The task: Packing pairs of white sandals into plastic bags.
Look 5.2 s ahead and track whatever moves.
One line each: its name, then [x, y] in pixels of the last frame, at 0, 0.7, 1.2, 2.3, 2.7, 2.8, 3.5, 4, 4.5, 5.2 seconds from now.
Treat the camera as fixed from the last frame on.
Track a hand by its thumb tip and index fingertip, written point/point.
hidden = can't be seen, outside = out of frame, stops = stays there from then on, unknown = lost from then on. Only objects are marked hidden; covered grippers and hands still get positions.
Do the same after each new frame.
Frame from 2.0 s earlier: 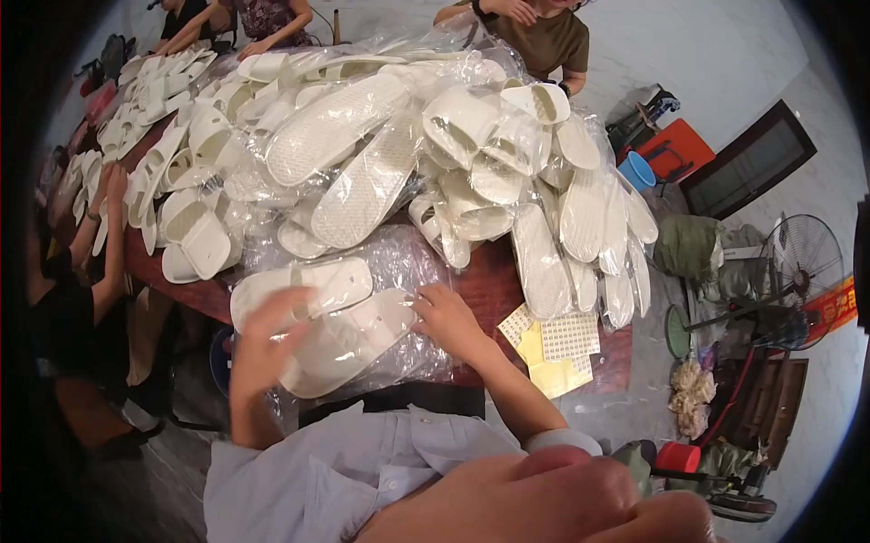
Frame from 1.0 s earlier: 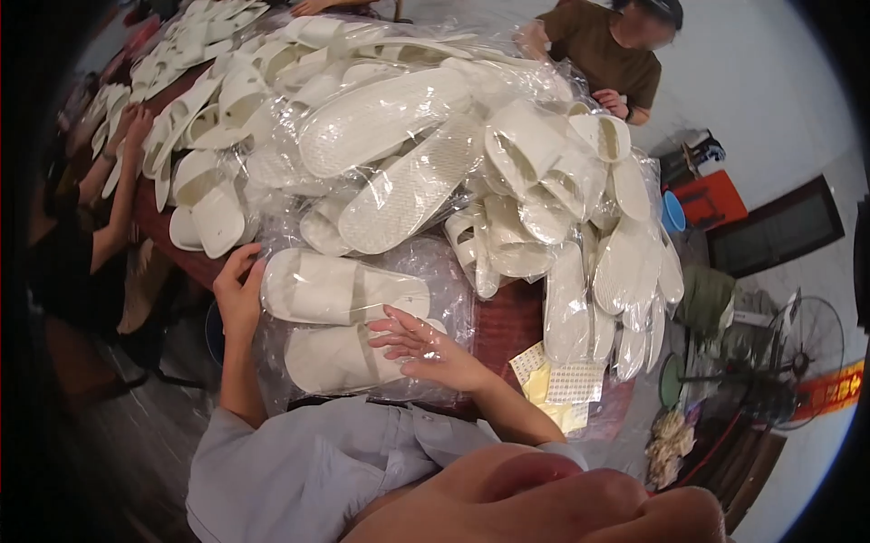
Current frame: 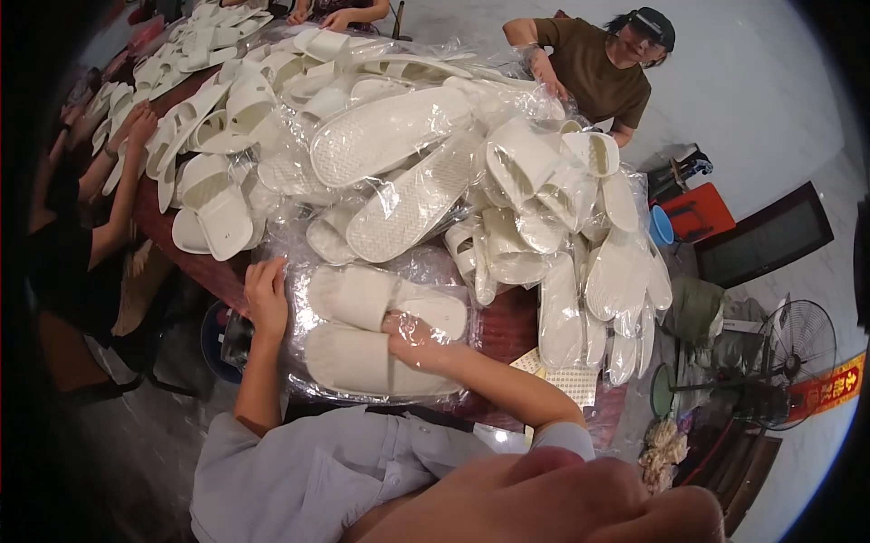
pair of white sandals: [381, 333] [438, 347] [437, 337] [597, 394] [185, 380] [215, 338] [448, 338] [438, 334] [443, 346] [443, 346]
clear plastic bag: [374, 330] [355, 324] [343, 314] [373, 310] [364, 334] [380, 330] [344, 323] stops
left hand: [279, 273]/[282, 262] [292, 274]/[291, 255] [394, 321]/[393, 284] [398, 303]/[402, 274] [335, 407]/[335, 372] [346, 372]/[346, 334] [384, 297]/[387, 269] [330, 279]/[332, 248] [339, 298]/[345, 271] [410, 338]/[431, 310]
right hand: [395, 350]/[386, 338] [447, 362]/[435, 347] [448, 350]/[435, 333] [548, 401]/[550, 370] [189, 358]/[171, 343] [207, 336]/[200, 323] [461, 346]/[451, 331] [443, 340]/[451, 329] outside [525, 442]/[501, 425]

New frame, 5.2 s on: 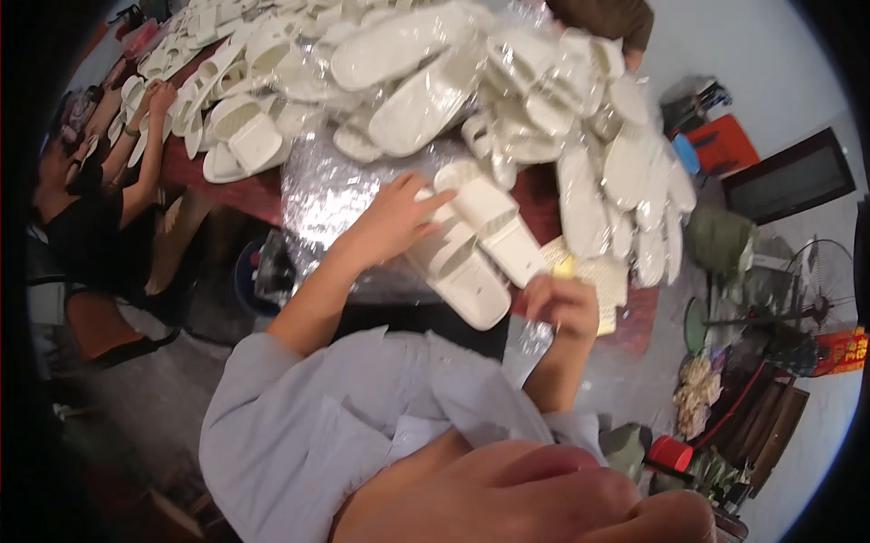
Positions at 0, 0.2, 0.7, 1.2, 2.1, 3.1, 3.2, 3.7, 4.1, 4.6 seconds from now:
left hand: [437, 227]/[455, 196] [475, 222]/[493, 185] [469, 222]/[483, 195] [473, 223]/[489, 193] [478, 225]/[492, 197] [478, 226]/[491, 198] [480, 226]/[494, 198] [474, 227]/[488, 199] stops
right hand: [557, 319]/[533, 308] [566, 258]/[567, 244] [536, 264]/[540, 261] [538, 267]/[543, 263] [538, 269]/[545, 264] [538, 273]/[545, 265] [541, 275]/[548, 265] [536, 274]/[543, 265] stops

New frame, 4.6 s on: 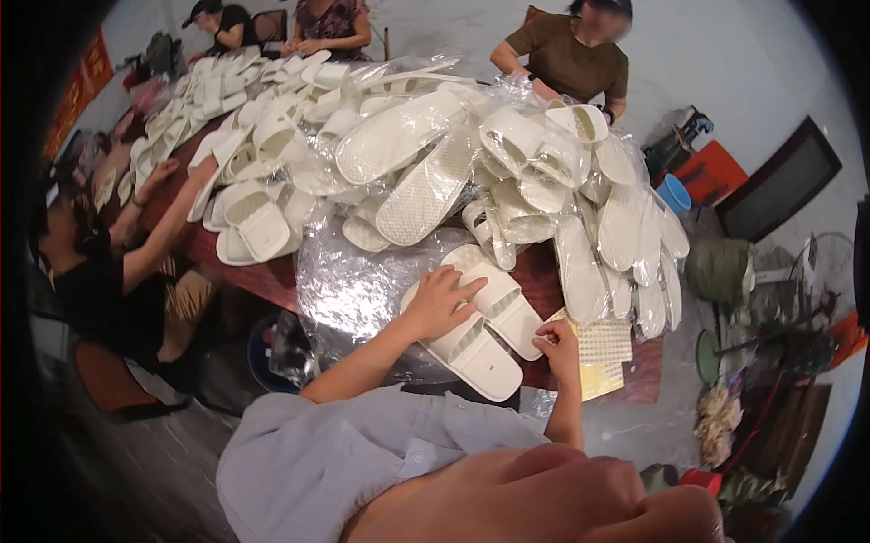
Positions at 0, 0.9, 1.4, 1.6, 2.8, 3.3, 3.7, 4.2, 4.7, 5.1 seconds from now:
pair of white sandals: [474, 319] [474, 319] [474, 319] [474, 319] [474, 319] [474, 319] [474, 319] [477, 317] [488, 311] [524, 330]
left hand: [472, 310]/[485, 282] [470, 308]/[485, 281] [468, 311]/[481, 283] [466, 315]/[480, 286] [469, 318]/[483, 287] [472, 310]/[483, 282] [473, 314]/[484, 285] [480, 308]/[486, 280] [438, 280]/[442, 260] [466, 297]/[467, 266]
right hand: [534, 346]/[540, 335] [538, 344]/[542, 335] [593, 371]/[554, 288] [594, 386]/[562, 313] [500, 346]/[477, 314] [543, 301]/[596, 247] [507, 283]/[504, 268] [484, 348]/[482, 334] [499, 313]/[490, 298] [539, 320]/[538, 306]

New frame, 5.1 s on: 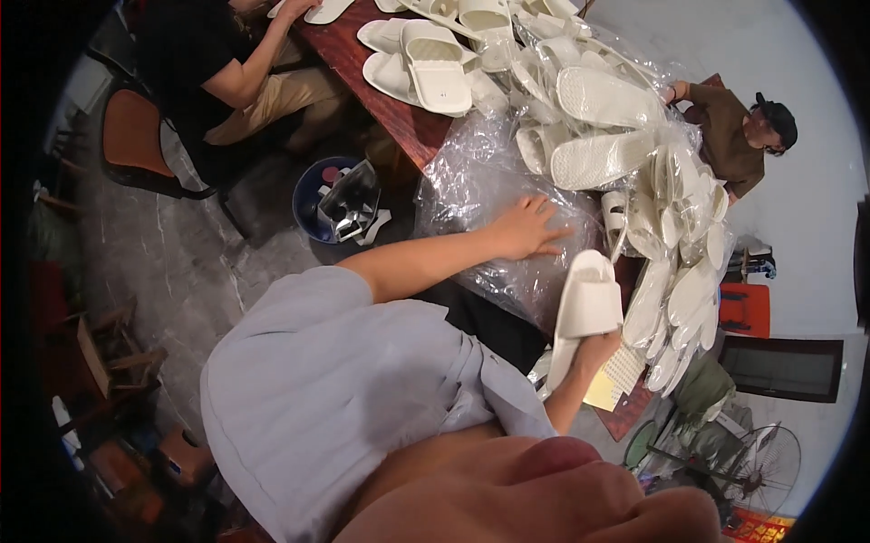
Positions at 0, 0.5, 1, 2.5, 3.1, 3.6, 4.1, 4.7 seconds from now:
pair of white sandals: [585, 315] [551, 78] hidden hidden hidden hidden hidden hidden
pair of white sandals: [687, 183] [687, 183] [687, 183] [687, 183] [673, 175] [690, 209] [564, 242] [545, 254]
clear plastic bag: [688, 181] [688, 181] [688, 181] [688, 181] [674, 174] [693, 210] [565, 244] [535, 258]
left hand: [556, 257]/[573, 234] [551, 270]/[568, 249] [539, 258]/[555, 235] [535, 303]/[555, 282] [537, 305]/[557, 283] [543, 306]/[565, 286] [551, 322]/[567, 310] [567, 397]/[594, 397]
right hand: [599, 316]/[604, 304] [571, 69]/[565, 51] [506, 202]/[508, 172] [696, 222]/[728, 199] [690, 186]/[695, 179] [703, 226]/[715, 235] [566, 223]/[584, 227] [603, 308]/[599, 297]

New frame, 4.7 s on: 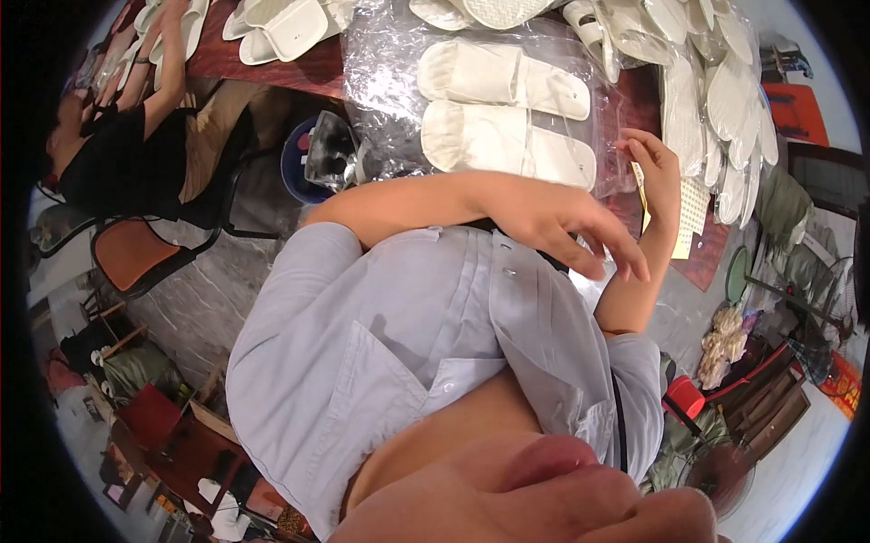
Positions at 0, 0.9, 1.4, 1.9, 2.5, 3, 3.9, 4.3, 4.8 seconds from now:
pair of white sandals: [506, 114] [504, 118] [496, 111] [495, 112] [526, 106] [542, 120] [550, 115] stops
clear plastic bag: [523, 117] [517, 118] [507, 112] [500, 112] [485, 117] [487, 114] [480, 127] stops
left hand: [599, 283]/[640, 271] [429, 91]/[428, 60] [392, 81]/[385, 56] [435, 119]/[425, 76] [386, 127]/[381, 98] [421, 44]/[424, 30] [403, 136]/[406, 122] [396, 138]/[402, 139] [388, 126]/[370, 118]
right hand: [633, 143]/[625, 132] [581, 134]/[573, 91] [595, 109]/[591, 88] [533, 144]/[521, 134] [555, 117]/[527, 103] [564, 125]/[544, 114] [577, 117]/[565, 98] [579, 119]/[557, 96] [578, 117]/[562, 102]

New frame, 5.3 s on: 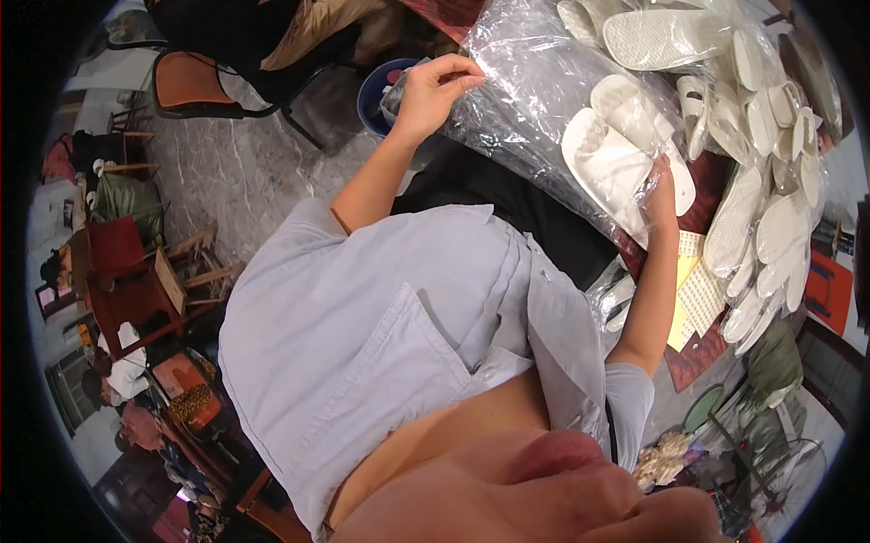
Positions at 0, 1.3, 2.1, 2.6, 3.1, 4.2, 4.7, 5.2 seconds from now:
pair of white sandals: [627, 155] [623, 154] [665, 224] [520, 133] [630, 129] [622, 136] stops
left hand: [479, 85]/[481, 76] [475, 54]/[495, 30] [582, 145]/[605, 111] [589, 146]/[609, 116] [583, 141]/[603, 102] [627, 161]/[664, 136] [630, 152]/[665, 137] unknown
right hand: [639, 178]/[634, 164] [631, 170]/[619, 148] [674, 263]/[671, 236] [562, 180]/[568, 151] [633, 144]/[631, 139] [655, 199]/[659, 191] [655, 207]/[660, 205] [655, 212]/[663, 208]

